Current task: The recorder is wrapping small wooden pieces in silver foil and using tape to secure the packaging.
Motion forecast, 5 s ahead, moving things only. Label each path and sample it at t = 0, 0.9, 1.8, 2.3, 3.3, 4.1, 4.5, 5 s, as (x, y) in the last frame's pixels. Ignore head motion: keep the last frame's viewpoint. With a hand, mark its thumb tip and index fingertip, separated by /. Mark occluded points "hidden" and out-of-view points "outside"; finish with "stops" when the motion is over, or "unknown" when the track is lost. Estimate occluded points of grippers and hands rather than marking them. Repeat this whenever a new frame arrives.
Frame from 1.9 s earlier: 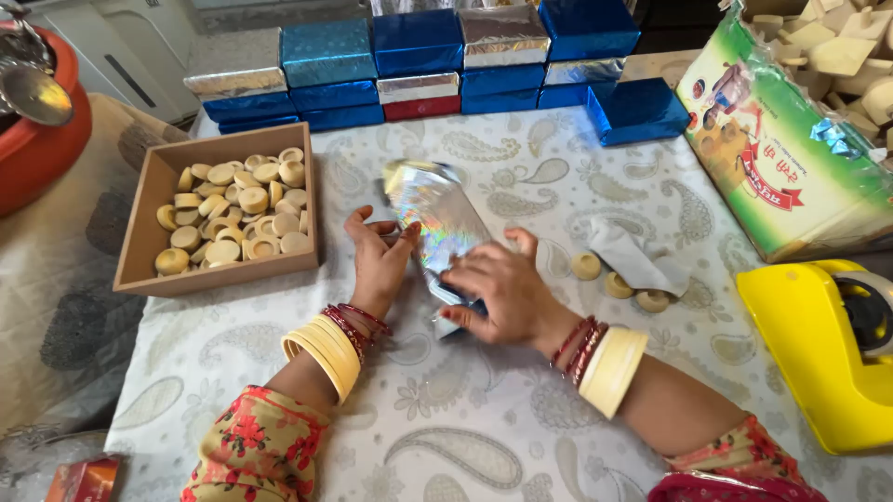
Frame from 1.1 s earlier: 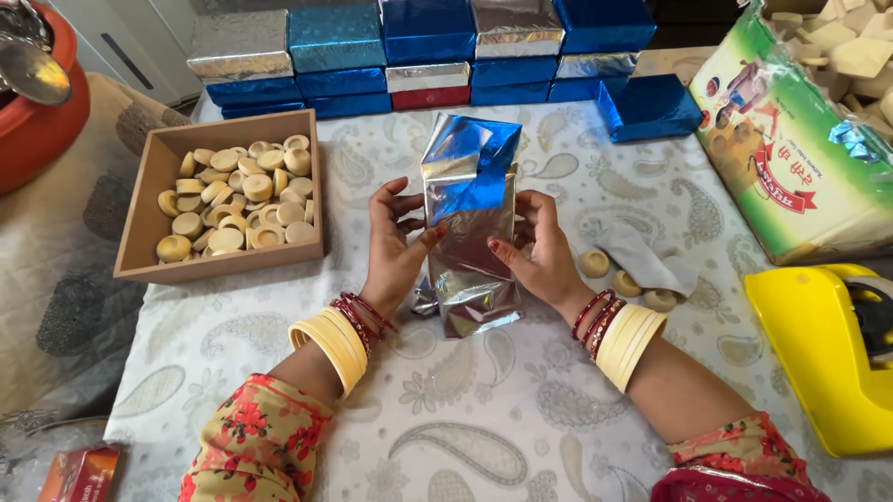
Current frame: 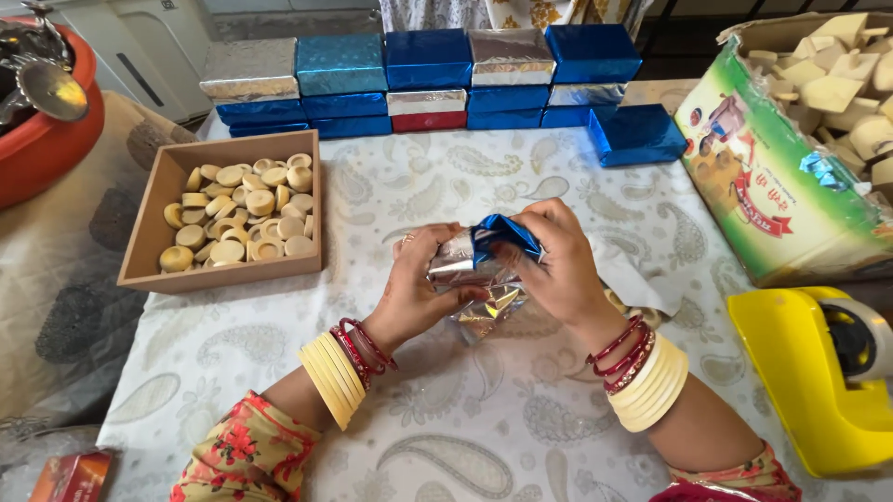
box wrapped in silver and blue foil: (483, 272) (537, 228) (502, 228) (506, 226) (504, 233) stops
left hand: (482, 295)/(461, 234) (514, 190)/(514, 179) (491, 165)/(489, 170) (491, 165)/(484, 171) (493, 162)/(490, 172) (497, 159)/(493, 170) stops
right hand: (495, 250)/(503, 225) (596, 179)/(588, 160) (551, 205)/(548, 159) (579, 187)/(601, 112) (555, 192)/(564, 185) (547, 176)/(567, 177) (557, 175)/(564, 172) (548, 196)/(559, 195)

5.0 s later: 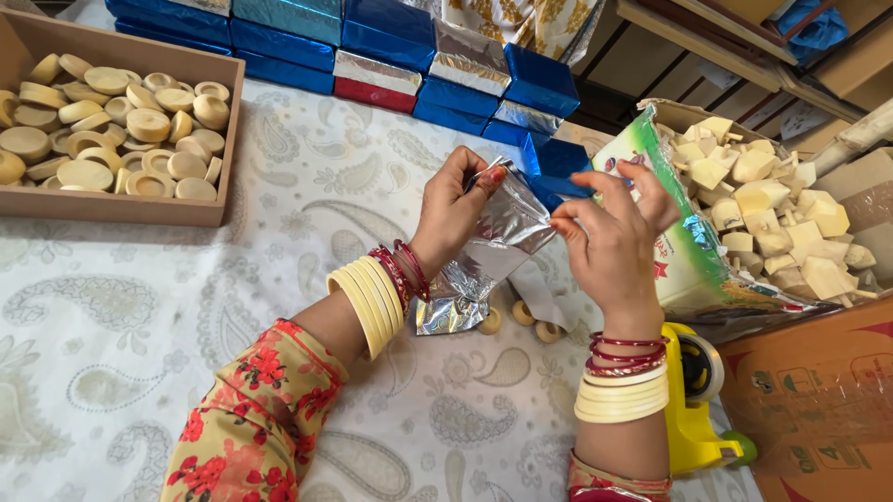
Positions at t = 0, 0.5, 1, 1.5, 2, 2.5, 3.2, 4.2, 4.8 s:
box wrapped in silver and blue foil: (494, 245) (496, 248) (495, 248) (504, 251) (507, 246) (499, 251) (482, 268) (476, 268) (480, 262)
left hand: (498, 172)/(487, 180) (506, 179)/(490, 182) (494, 169)/(480, 177) (519, 232)/(511, 164) (507, 206)/(500, 198) (510, 197)/(496, 189) (513, 223)/(532, 217) (510, 202)/(519, 184) (513, 205)/(517, 157)
right hand: (551, 220)/(561, 222) (580, 213)/(581, 214) (527, 225)/(537, 185) (537, 201)/(548, 178) (619, 183)/(597, 179) (559, 210)/(532, 187) (498, 241)/(486, 214) (501, 235)/(489, 194) (546, 206)/(502, 190)

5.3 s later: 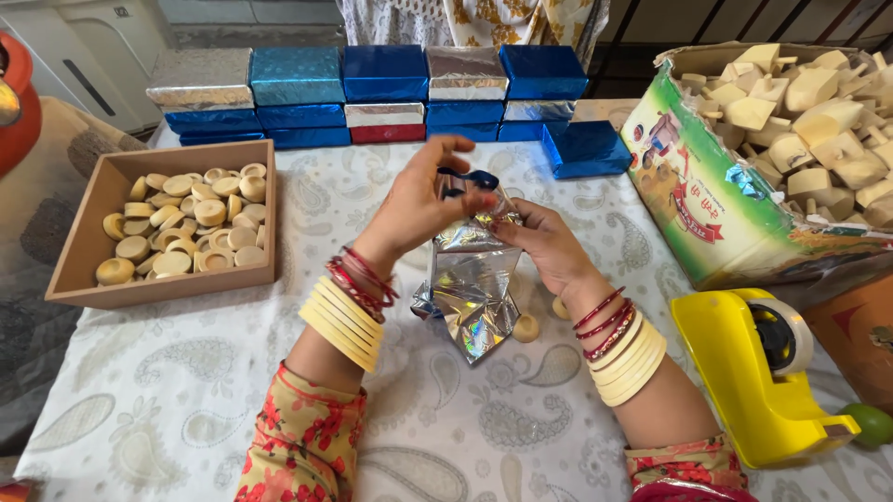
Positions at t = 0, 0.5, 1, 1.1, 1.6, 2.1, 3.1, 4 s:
box wrapped in silver and blue foil: (474, 265) (482, 256) (505, 254) (506, 253) (507, 255) (507, 259) (506, 275) (504, 270)
left hand: (492, 203)/(468, 145) (472, 205)/(447, 184) (460, 210)/(476, 196) (466, 209)/(478, 196) (491, 218)/(493, 206) (493, 209)/(491, 197) (492, 239)/(502, 228) (494, 233)/(495, 221)
right hand: (496, 227)/(488, 217) (506, 214)/(500, 212) (529, 203)/(524, 204) (529, 201)/(523, 200) (527, 202)/(522, 200) (528, 203)/(523, 197) (528, 243)/(517, 217) (524, 235)/(518, 221)

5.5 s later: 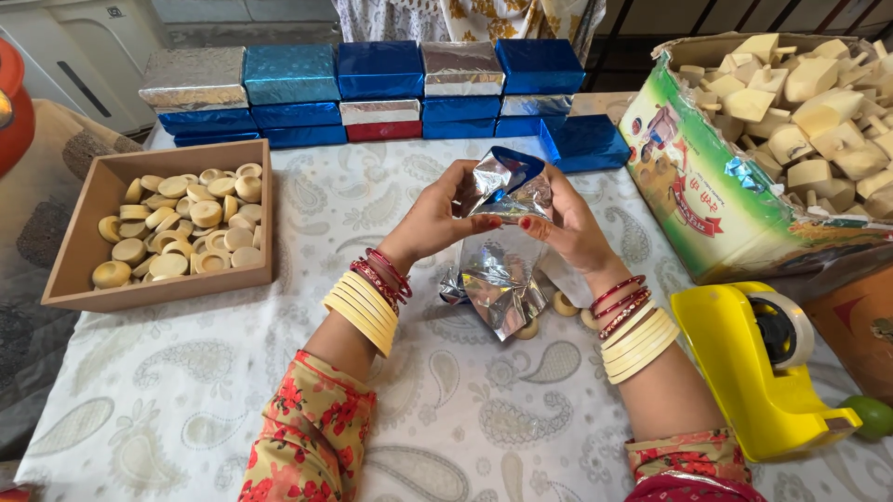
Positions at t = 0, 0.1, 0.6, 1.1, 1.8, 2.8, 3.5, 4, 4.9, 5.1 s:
left hand: (498, 225)/(489, 171) (498, 222)/(488, 172) (491, 214)/(487, 180) (490, 211)/(480, 179) (499, 214)/(487, 178) (483, 188)/(469, 181) (465, 169)/(455, 168) (461, 219)/(473, 200) (449, 171)/(488, 189) (460, 192)/(478, 190)
right hand: (520, 221)/(520, 162) (518, 217)/(518, 173) (514, 220)/(514, 181) (533, 211)/(520, 168) (524, 213)/(517, 187) (514, 205)/(509, 196) stops

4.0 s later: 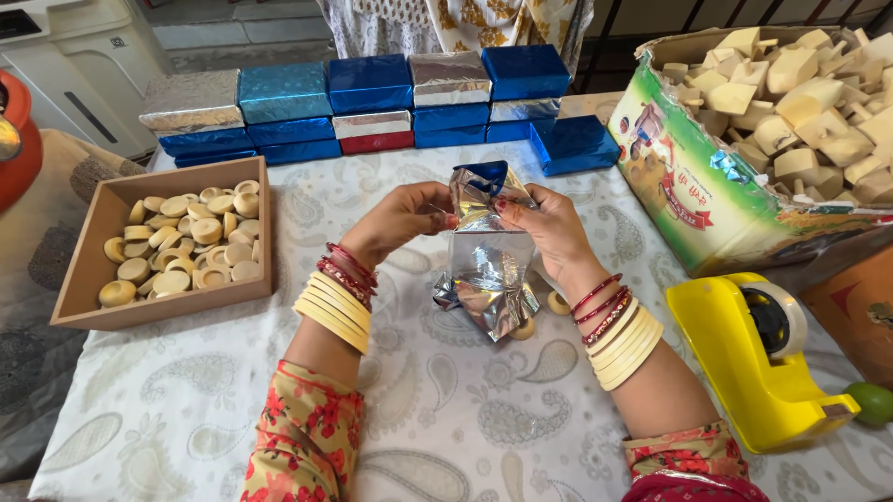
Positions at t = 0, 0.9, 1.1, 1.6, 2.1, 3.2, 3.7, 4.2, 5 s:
left hand: (452, 224)/(463, 205) (436, 178)/(477, 193) (450, 197)/(468, 195) (473, 200)/(474, 196) (476, 203)/(475, 192) (474, 243)/(474, 230) (475, 240)/(486, 231) (497, 237)/(491, 195) (495, 238)/(495, 195)
right hand: (504, 205)/(501, 196) (500, 210)/(496, 196) (501, 208)/(497, 195) (501, 208)/(496, 195) (513, 213)/(505, 200) (523, 239)/(516, 220) (525, 239)/(521, 234) (530, 222)/(516, 187) (509, 242)/(502, 201)

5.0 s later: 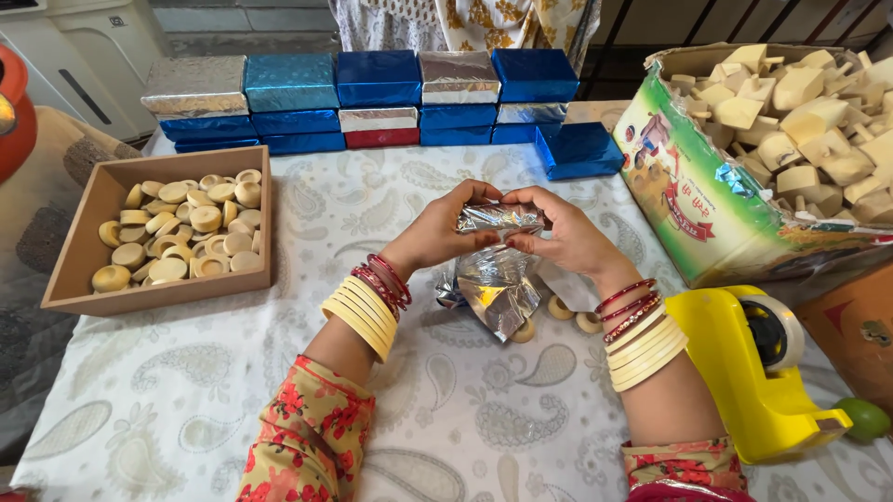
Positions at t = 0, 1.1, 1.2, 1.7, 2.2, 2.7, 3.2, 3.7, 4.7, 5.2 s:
box wrapped in silver and blue foil: (500, 262) (438, 213) (451, 216) (448, 210) (447, 209) (439, 214) (441, 219) (454, 205) (489, 203) (486, 199)
piece of clear tape: hidden hidden hidden hidden (840, 397) (857, 404) hidden hidden (538, 209) hidden
left hand: (495, 240)/(496, 197) (425, 178)/(407, 193) (426, 176)/(407, 188) (420, 177)/(399, 181) (417, 175)/(398, 180) (410, 181)/(393, 182) (409, 187)/(384, 185) (462, 200)/(431, 185) (488, 192)/(455, 177) (485, 186)/(460, 172)
right hand: (508, 244)/(503, 203) (463, 281)/(451, 255) (471, 308)/(460, 292) outside (856, 415)/(845, 407) (887, 424)/outside (831, 470)/(841, 450) (635, 298)/(648, 293) (521, 212)/(541, 206) (524, 219)/(508, 175)

